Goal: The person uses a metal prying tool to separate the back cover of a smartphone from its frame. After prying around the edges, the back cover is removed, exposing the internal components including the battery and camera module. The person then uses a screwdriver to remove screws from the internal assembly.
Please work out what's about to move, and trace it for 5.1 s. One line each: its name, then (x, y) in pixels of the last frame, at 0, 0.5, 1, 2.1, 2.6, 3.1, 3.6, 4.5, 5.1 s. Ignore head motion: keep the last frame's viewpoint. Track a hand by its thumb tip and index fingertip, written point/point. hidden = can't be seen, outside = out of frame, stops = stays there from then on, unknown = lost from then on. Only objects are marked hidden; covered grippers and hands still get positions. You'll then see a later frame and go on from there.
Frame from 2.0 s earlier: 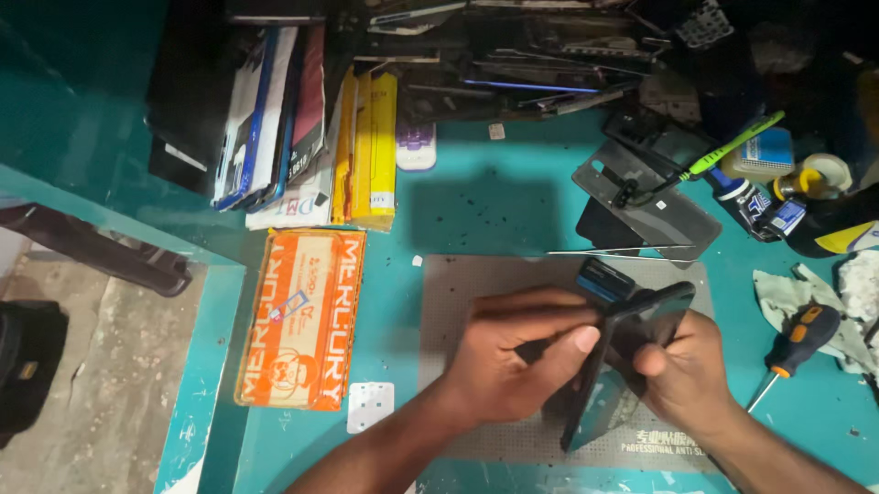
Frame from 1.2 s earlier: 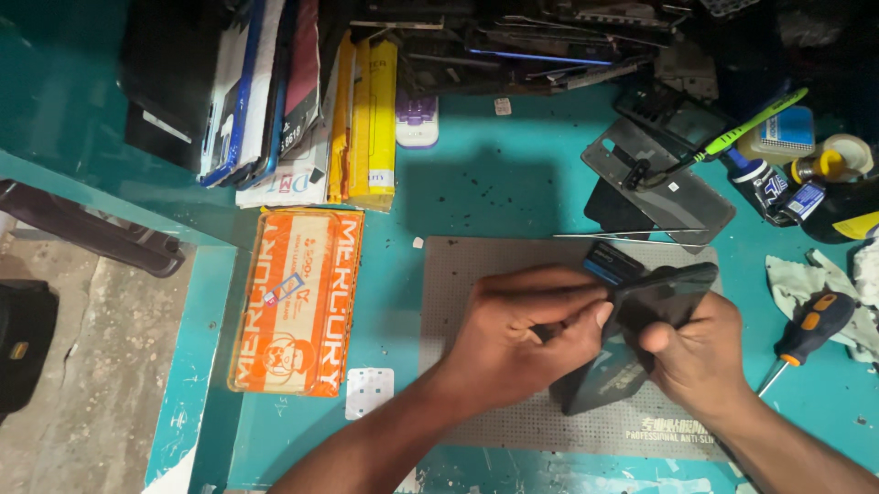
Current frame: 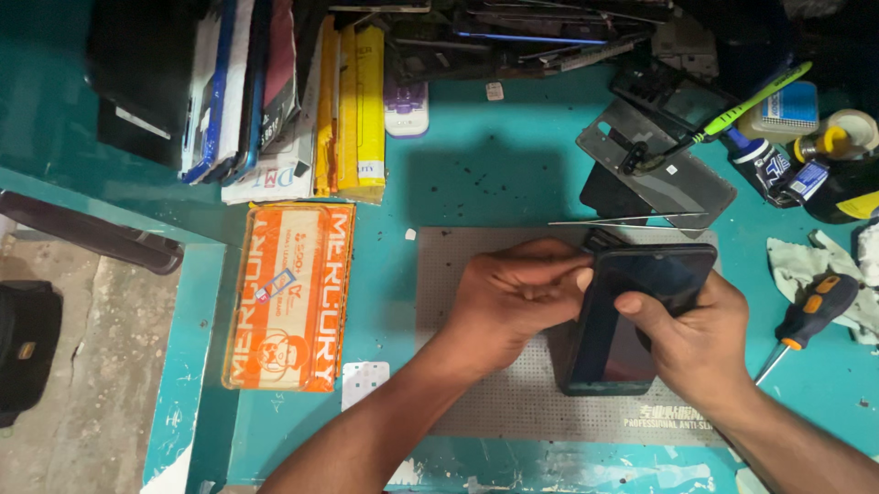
black smartphone: (635, 318) (636, 314) (643, 306) (665, 291) (707, 272) (736, 252) (727, 249) (707, 241) (655, 218)
left hand: (584, 294)/(597, 259) (593, 310)/(603, 253) (593, 317)/(606, 249) (605, 326)/(622, 251) (617, 348)/(634, 273) (629, 357)/(651, 293) (628, 340)/(649, 282) (635, 332)/(650, 280) (551, 284)/(561, 218)
right hand: (623, 298)/(625, 282) (642, 284)/(630, 265) (648, 280)/(634, 264) (679, 260)/(664, 247) (739, 232)/(712, 227) (806, 222)/(737, 227) (822, 211)/(745, 202) (808, 196)/(733, 182) (721, 201)/(732, 158)

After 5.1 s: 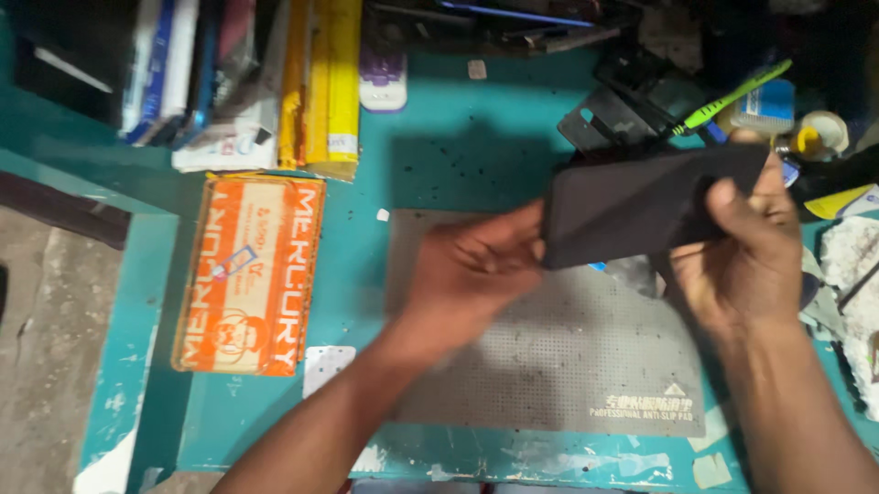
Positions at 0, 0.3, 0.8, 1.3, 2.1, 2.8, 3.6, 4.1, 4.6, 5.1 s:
black smartphone: (651, 206) (613, 274) (603, 317) (614, 297) (600, 285) (599, 284) (609, 279) (622, 271) (629, 282) (668, 292)
left hand: (540, 270)/(554, 201) (525, 296)/(555, 244) (517, 370)/(593, 301) (543, 320)/(580, 261) (556, 272)/(570, 195) (567, 259)/(578, 196) (566, 279)/(578, 213) (569, 284)/(582, 224) (597, 316)/(612, 259) (608, 348)/(638, 316)
right hand: (720, 191)/(733, 146) (623, 328)/(621, 272) (602, 329)/(619, 290) (613, 323)/(617, 287) (578, 294)/(600, 226) (578, 280)/(597, 233) (586, 272)/(609, 236) (597, 261)/(621, 230) (639, 301)/(624, 228) (668, 327)/(638, 241)

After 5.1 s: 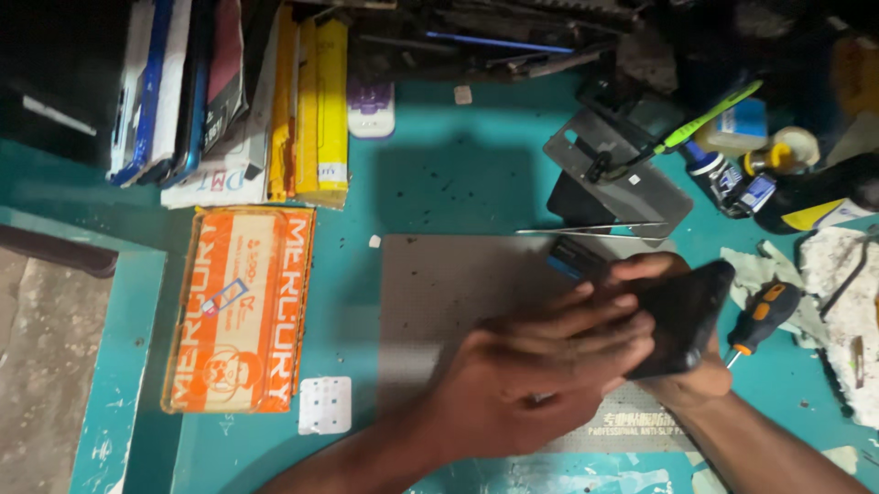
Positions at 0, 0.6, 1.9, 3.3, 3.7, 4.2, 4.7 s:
black smartphone: (659, 322) (700, 319) (689, 343) (668, 265) (658, 263) (653, 270) (651, 280)
left hand: (608, 382)/(636, 351) (654, 402)/(676, 355) (618, 421)/(630, 343) (598, 356)/(612, 305) (578, 327)/(594, 287) (573, 321)/(579, 295) (575, 323)/(580, 291)
right hand: (660, 355)/(625, 268) (764, 421)/(647, 232) (840, 294)/(652, 238) (713, 260)/(661, 217) (675, 278)/(685, 215) (645, 289)/(692, 230) (633, 308)/(684, 243)

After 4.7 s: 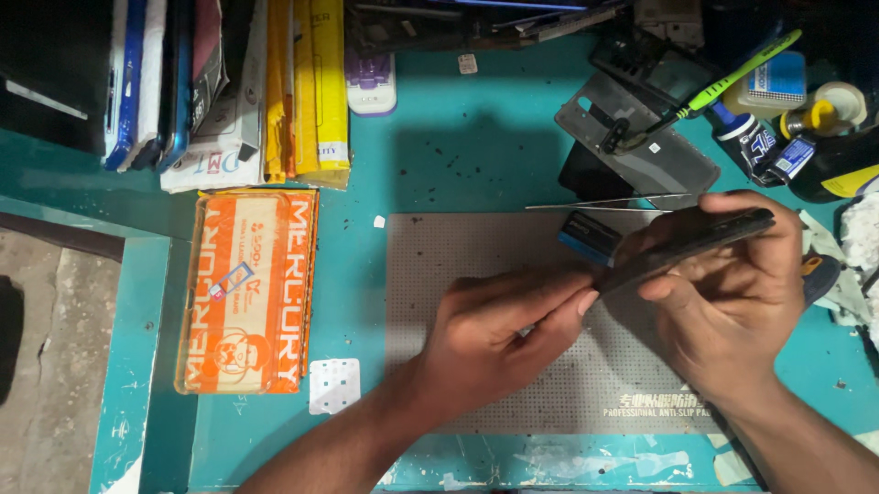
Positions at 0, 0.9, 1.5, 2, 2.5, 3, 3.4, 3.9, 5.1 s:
black smartphone: (670, 255) (665, 262) (642, 293) (642, 292) (658, 273) (691, 263) (699, 264) (693, 258) (722, 257)
left hand: (585, 303)/(589, 270) (581, 298)/(592, 266) (578, 296)/(592, 270) (580, 307)/(593, 263) (591, 314)/(598, 243) (608, 347)/(620, 281) (608, 366)/(631, 336) (599, 355)/(614, 323) (612, 345)/(618, 304)
right hand: (650, 286)/(710, 213) (649, 274)/(715, 193) (634, 289)/(705, 197) (639, 276)/(691, 189) (665, 256)/(708, 184) (702, 245)/(742, 184) (736, 234)/(745, 185) (737, 224)/(742, 159) (801, 251)/(751, 246)

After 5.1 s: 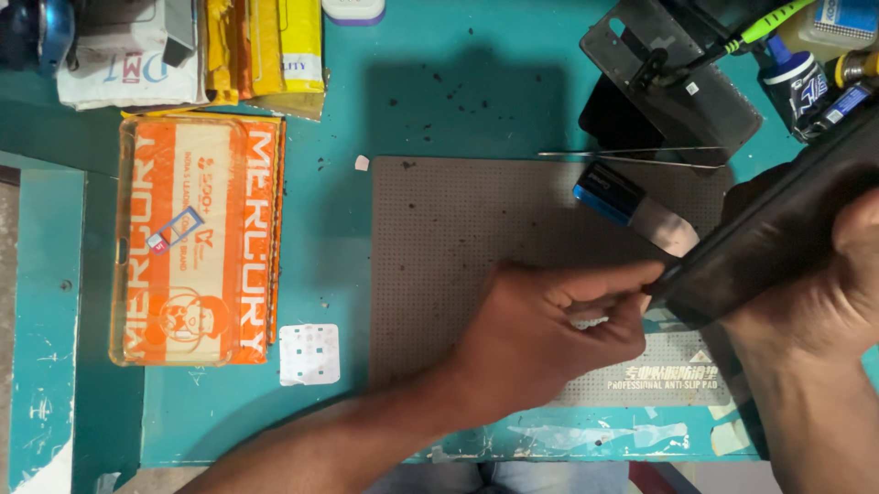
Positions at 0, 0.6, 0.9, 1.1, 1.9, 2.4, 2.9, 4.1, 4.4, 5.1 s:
black smartphone: (776, 220) (771, 196) (757, 194) (758, 193) (760, 197) (731, 196) (792, 165) (574, 291) (603, 291) (652, 314)
metal prying tool with blue and black handle: (635, 209) (635, 209) (635, 209) (635, 209) (635, 209) (635, 209) hidden (655, 229) (779, 212) (831, 200)
left hand: (642, 318)/(652, 272) (630, 344)/(654, 250) (626, 333)/(666, 241) (620, 324)/(675, 234) (641, 310)/(667, 213) (618, 273)/(645, 202) (580, 232)/(607, 206) (440, 259)/(474, 237) (482, 275)/(497, 242) (542, 303)/(548, 267)
right hand: (862, 215)/(793, 206) (857, 186)/(837, 139) (833, 161)/(845, 108) (840, 155)/(852, 100) (853, 126)/(836, 104) (821, 129)/(808, 106) outside (648, 258)/(662, 201) (769, 234)/(769, 207) (696, 192)/(704, 164)

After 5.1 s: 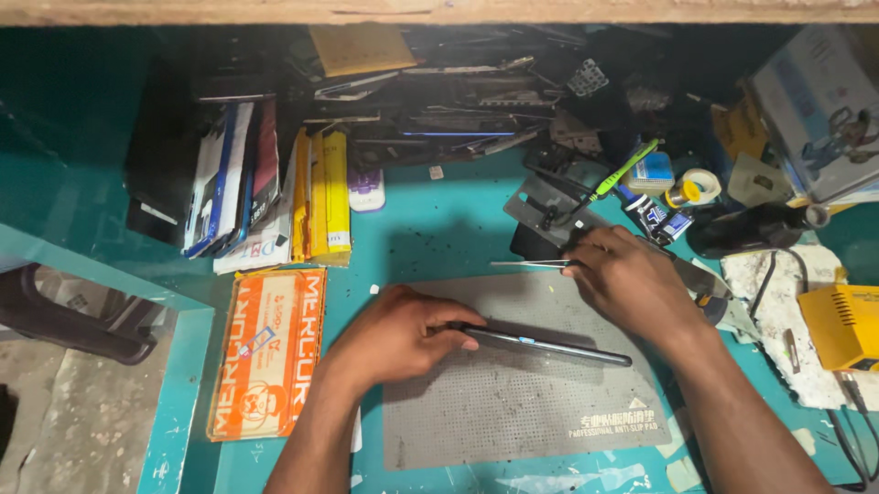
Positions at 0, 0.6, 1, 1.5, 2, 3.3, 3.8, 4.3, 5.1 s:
metal prying tool with blue and black handle: (650, 268) (669, 257) stops
metal tweezers: (547, 263) (681, 159) (675, 182) (670, 205) stops
left hand: (470, 345)/(475, 325) (470, 339)/(478, 321) (474, 341)/(479, 318) (467, 346)/(471, 347) (460, 352)/(446, 354) (466, 352)/(481, 331) (463, 347)/(477, 323) (463, 348)/(475, 322) (471, 381)/(479, 348)
right hand: (569, 274)/(570, 257) (681, 208)/(695, 186) (586, 318)/(579, 281) (567, 362)/(568, 338) (561, 363)/(564, 328) (549, 360)/(548, 326) (546, 357)/(546, 321) (549, 354)/(544, 318) (523, 356)/(523, 332)

